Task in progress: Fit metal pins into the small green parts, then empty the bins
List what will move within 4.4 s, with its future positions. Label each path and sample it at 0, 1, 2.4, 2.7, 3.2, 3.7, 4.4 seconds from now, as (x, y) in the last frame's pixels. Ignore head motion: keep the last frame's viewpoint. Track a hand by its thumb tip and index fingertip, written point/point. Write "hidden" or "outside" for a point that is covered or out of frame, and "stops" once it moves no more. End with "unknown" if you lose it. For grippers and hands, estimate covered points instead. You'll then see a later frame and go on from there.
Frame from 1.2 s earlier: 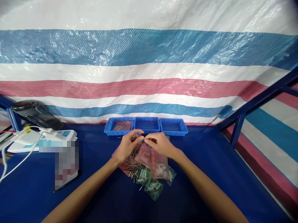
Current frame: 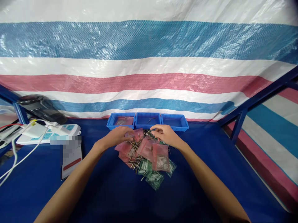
pink plastic bag of small parts: (161, 157) (154, 128) (147, 139) (149, 131) (124, 117) (128, 119) (124, 120)
left hand: (133, 138)/(135, 135) (149, 132)/(151, 123) (144, 131)/(146, 133) (146, 131)/(144, 133) (120, 110)/(125, 111) (127, 115)/(131, 115) (139, 135)/(143, 132)
right hand: (152, 132)/(149, 132) (156, 126)/(158, 127) (151, 137)/(155, 139) (153, 131)/(154, 133) (156, 129)/(153, 129) (154, 132)/(151, 132) (153, 134)/(150, 133)

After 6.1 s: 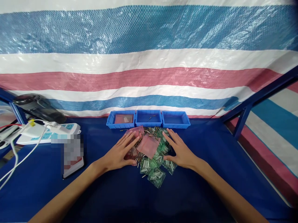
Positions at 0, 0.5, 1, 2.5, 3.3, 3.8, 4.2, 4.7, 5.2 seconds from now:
pink plastic bag of small parts: (149, 146) (149, 146) (149, 146) (149, 146) (148, 131) (151, 118) (150, 121) (147, 129) (148, 125)
left hand: (136, 163)/(139, 137) (141, 170)/(142, 140) (148, 167)/(149, 142) (147, 166)/(148, 144) (143, 125)/(146, 125) (147, 125)/(146, 125) (144, 125)/(143, 128) (146, 125)/(145, 125) (146, 126)/(146, 123)
right hand: (163, 158)/(163, 133) (156, 161)/(158, 135) (155, 164)/(156, 138) (158, 153)/(158, 135) (156, 133)/(155, 134) (157, 121)/(157, 116) (155, 128)/(158, 131) (152, 132)/(155, 135) (156, 122)/(154, 123)

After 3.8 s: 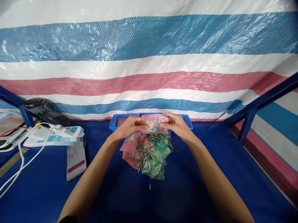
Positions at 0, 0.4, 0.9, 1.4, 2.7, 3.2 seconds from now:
pink plastic bag of small parts: (154, 123) (153, 126) (150, 134) (151, 129) (153, 130) (149, 137)
left hand: (149, 129)/(149, 129) (146, 129)/(146, 132) (149, 129)/(148, 129) (149, 130)/(149, 127) (146, 131)/(146, 129) (146, 131)/(142, 133)
right hand: (160, 125)/(159, 119) (157, 132)/(161, 135) (155, 135)/(157, 139) (158, 126)/(157, 127) (158, 129)/(157, 128) (157, 130)/(155, 132)

